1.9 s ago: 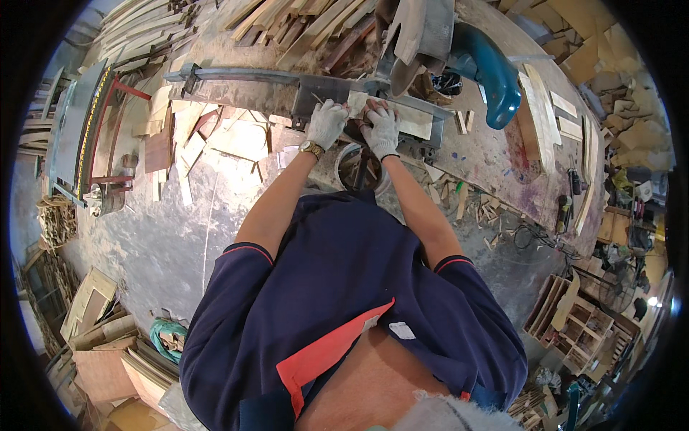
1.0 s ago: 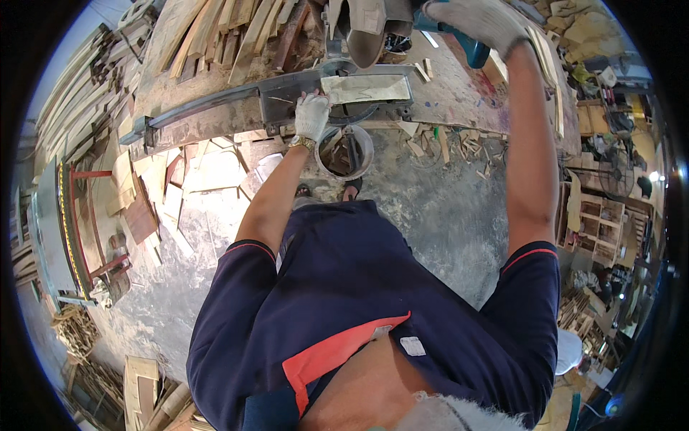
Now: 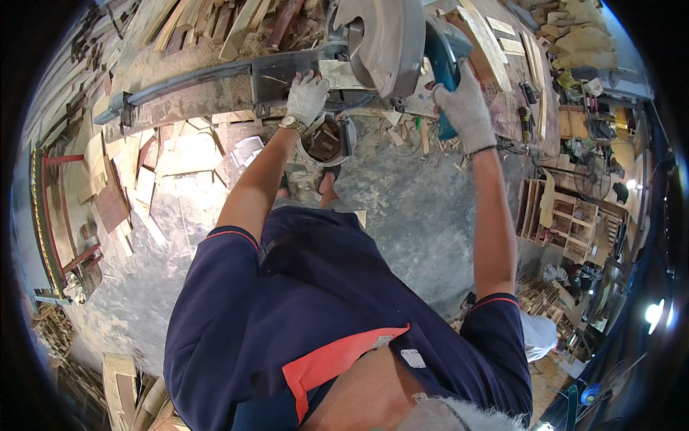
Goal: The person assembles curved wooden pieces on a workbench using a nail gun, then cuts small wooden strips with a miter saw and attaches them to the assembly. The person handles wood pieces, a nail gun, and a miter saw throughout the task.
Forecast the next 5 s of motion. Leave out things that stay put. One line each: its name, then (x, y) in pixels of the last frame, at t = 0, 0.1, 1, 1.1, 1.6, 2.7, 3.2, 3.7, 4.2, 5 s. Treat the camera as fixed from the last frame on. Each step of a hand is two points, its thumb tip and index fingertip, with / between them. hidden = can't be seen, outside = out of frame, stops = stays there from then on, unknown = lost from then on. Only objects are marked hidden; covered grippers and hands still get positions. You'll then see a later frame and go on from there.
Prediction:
miter saw with teal handle: (409, 45) (403, 51) (390, 65) (391, 66) (390, 68) (383, 72) (439, 23) (455, 19) stops
pale rectangular wooden board: (350, 75) (345, 76) (339, 76) (338, 76) (338, 75) (339, 75) (372, 76) (372, 76) (372, 76) (347, 76)
small wooden template block: (331, 73) (331, 74) (331, 76) (330, 76) (330, 75) (329, 75) (318, 76) (323, 91) (325, 101) (294, 92)
small pale wooden piece: hidden hidden hidden hidden hidden hidden hidden (341, 91) (423, 92) (445, 94)
left hand: (325, 94)/(322, 85) (325, 95)/(322, 86) (325, 96)/(324, 89) (326, 95)/(325, 87) (325, 94)/(324, 88) (322, 97)/(321, 87) (311, 92)/(303, 77) (324, 105)/(309, 86) (328, 112)/(313, 106) (307, 103)/(292, 103)
right hand: (435, 87)/(447, 70) (423, 101)/(434, 85) (402, 122)/(413, 105) (403, 123)/(413, 102) (401, 126)/(414, 104) (390, 128)/(404, 106) (466, 23)/(454, 17) (354, 97)/(346, 99) (415, 94)/(415, 92) (355, 92)/(362, 75)

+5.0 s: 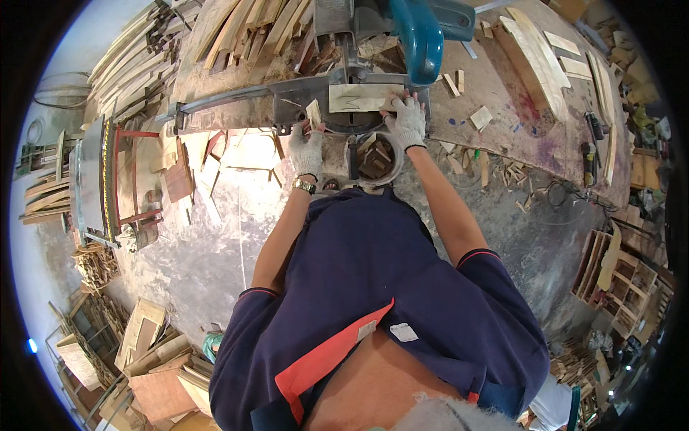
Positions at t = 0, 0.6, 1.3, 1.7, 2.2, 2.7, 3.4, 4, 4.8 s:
pale rectangular wooden board: (366, 98) (359, 103) (357, 164) (363, 162) (350, 144) (361, 99) stops
small wooden template block: (313, 113) (310, 108) (322, 131) (331, 126) (303, 132) (303, 134) hidden hidden hidden
left hand: (323, 124)/(314, 123) (314, 117)/(310, 112) (336, 137)/(333, 128) (347, 134)/(347, 123) (324, 126)/(324, 123) (297, 129)/(308, 126) (319, 111)/(312, 101) (289, 225)/(290, 228) (308, 253)/(309, 258)
right hand: (383, 114)/(393, 96) (370, 122)/(387, 104) (363, 122)/(364, 125) (372, 114)/(368, 126) (383, 140)/(379, 140) (393, 98)/(409, 87) (369, 109)/(377, 104) (375, 124)/(384, 121) (284, 212)/(288, 205)

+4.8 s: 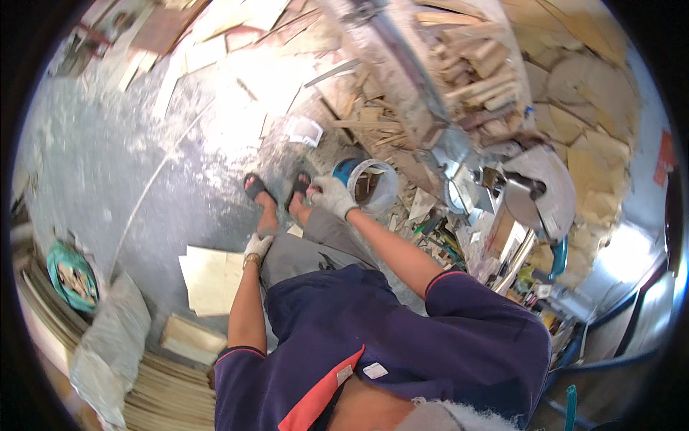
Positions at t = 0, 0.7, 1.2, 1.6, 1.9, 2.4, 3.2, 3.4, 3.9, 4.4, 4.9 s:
miter saw with teal handle: (540, 203) (540, 203) (540, 203) (540, 203) (540, 203) (540, 203) (540, 203) (540, 203) (540, 203) (537, 214) (489, 208)
pale rectangular wooden board: (463, 185) (463, 185) (463, 185) (463, 185) (463, 185) (459, 185) (456, 184) (455, 183) (455, 183) (454, 184) (448, 178)
small wooden template block: hidden (258, 144) (273, 193) (320, 196) (394, 184) (443, 167) (444, 165) (444, 164) (443, 165) (444, 167) (445, 171)
left hand: (272, 236)/(259, 237) (254, 241)/(246, 241) (257, 240)/(246, 240) (313, 201)/(311, 189) (380, 189)/(382, 175) (432, 171)/(439, 157) (433, 174)/(433, 167) (432, 173)/(433, 166) (431, 172)/(432, 164) (433, 174)/(435, 165) (431, 178)/(435, 171)
right hand: (311, 194)/(315, 189) (259, 146)/(265, 140) (274, 192)/(279, 191) (324, 209)/(322, 210) (394, 207)/(402, 197) (438, 183)/(448, 172) (433, 179)/(445, 168) (433, 181)/(445, 168) (477, 210)/(480, 208) (556, 229)/(559, 222) (471, 247)/(474, 245)

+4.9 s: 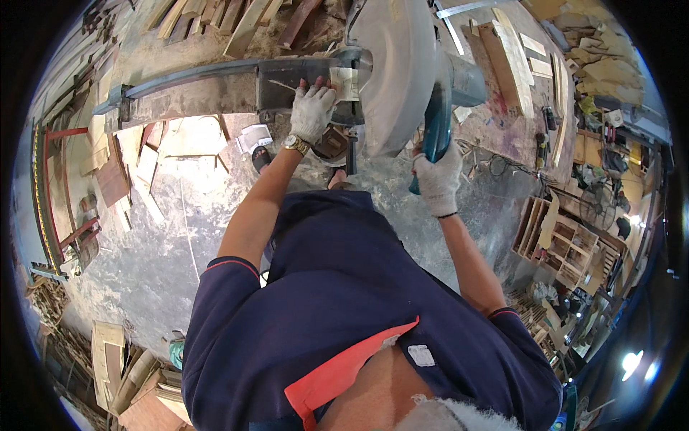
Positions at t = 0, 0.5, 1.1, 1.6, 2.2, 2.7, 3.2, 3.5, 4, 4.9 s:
miter saw with teal handle: (415, 81) (411, 86) (410, 87) (409, 89) (392, 85) (439, 54) (488, 51) stops
small wooden template block: (341, 83) (343, 84) (343, 85) (342, 86) (333, 84) (326, 89) (319, 94) (343, 112) (300, 125) (291, 117)
small pale wooden piece: hidden hidden hidden hidden hidden hidden (336, 102) (365, 121) (456, 113) (460, 112)
left hand: (333, 103)/(331, 93) (334, 105)/(332, 95) (336, 105)/(333, 97) (333, 107)/(333, 98) (324, 107)/(327, 96) (316, 105)/(311, 85) (314, 112)/(304, 86) (334, 130)/(331, 108) (298, 141)/(291, 128) (298, 135)/(285, 123)
right hand: (418, 151)/(425, 143) (409, 154)/(418, 147) (410, 153)/(417, 144) (409, 159)/(414, 149) (390, 160)/(404, 155) (448, 114)/(457, 94) (378, 106)/(368, 115) (351, 123)/(340, 126) (445, 106)/(456, 110) (355, 100)/(371, 83)

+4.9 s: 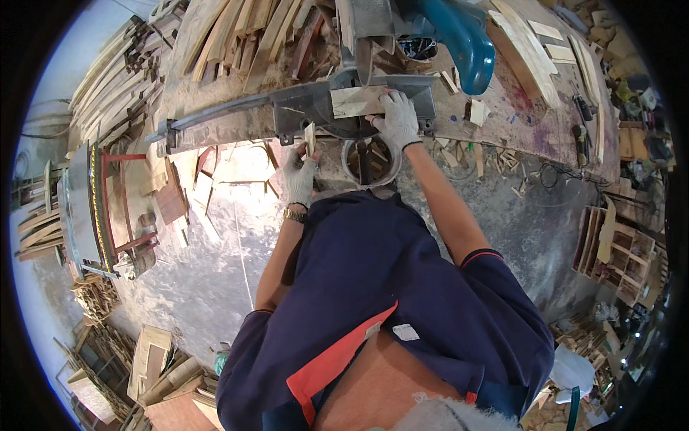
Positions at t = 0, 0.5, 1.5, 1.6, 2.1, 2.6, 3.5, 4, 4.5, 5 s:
pale rectangular wooden board: (360, 101) (351, 127) (346, 133) (347, 136) (346, 144) (359, 111) (357, 100) stops
small wooden template block: (310, 139) (301, 147) (296, 141) (296, 140) (288, 137) (284, 148) (340, 105) (342, 100) stops
left hand: (316, 154)/(307, 145) (303, 152)/(307, 143) (315, 146)/(311, 145) (315, 147)/(311, 146) (302, 141)/(303, 136) (269, 152)/(284, 144) (348, 115)/(327, 108) (338, 124)/(336, 115) stops
right hand: (369, 117)/(381, 99) (368, 143)/(373, 113) (372, 134)/(367, 134) (371, 138)/(367, 137) (367, 149)/(361, 148) (386, 123)/(382, 108) (372, 120)/(374, 109) (357, 120)/(351, 101) (355, 117)/(349, 98) (474, 64)/(470, 55)

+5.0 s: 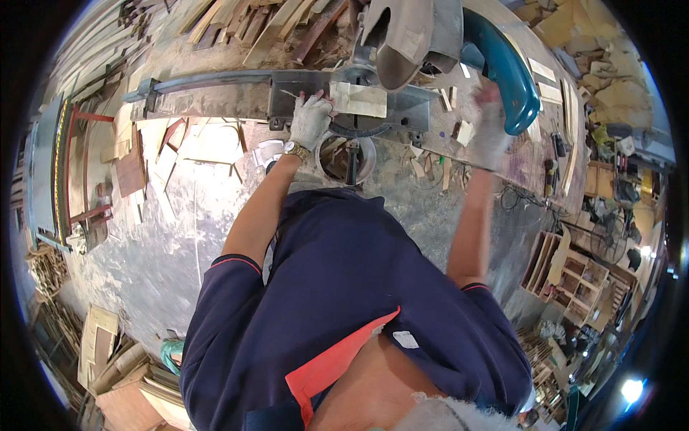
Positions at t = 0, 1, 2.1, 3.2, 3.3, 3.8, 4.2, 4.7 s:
miter saw with teal handle: (458, 45) (414, 93) (409, 100) (429, 61) (434, 49) (420, 31) stops
pale rectangular wooden board: (360, 100) (353, 96) (353, 94) (398, 106) stops
small wooden template block: (340, 97) (350, 99) (350, 101) (331, 106) (333, 103) (323, 109) (348, 134) (334, 142)
small pale wooden piece: hidden hidden hidden hidden hidden (328, 113) (356, 137) (394, 136)
left hand: (331, 114)/(331, 107) (340, 117)/(339, 112) (342, 120)/(341, 115) (317, 115)/(323, 103) (316, 112)/(322, 100) (321, 126)/(314, 98) (340, 149)/(338, 128) (330, 149)/(329, 139)
right hand: (486, 94)/(483, 84) (412, 167)/(424, 155) (404, 172)/(417, 158) (439, 127)/(460, 95) (449, 113)/(468, 81) (403, 117)/(394, 123) (351, 142)/(346, 146) (394, 141)/(385, 146)

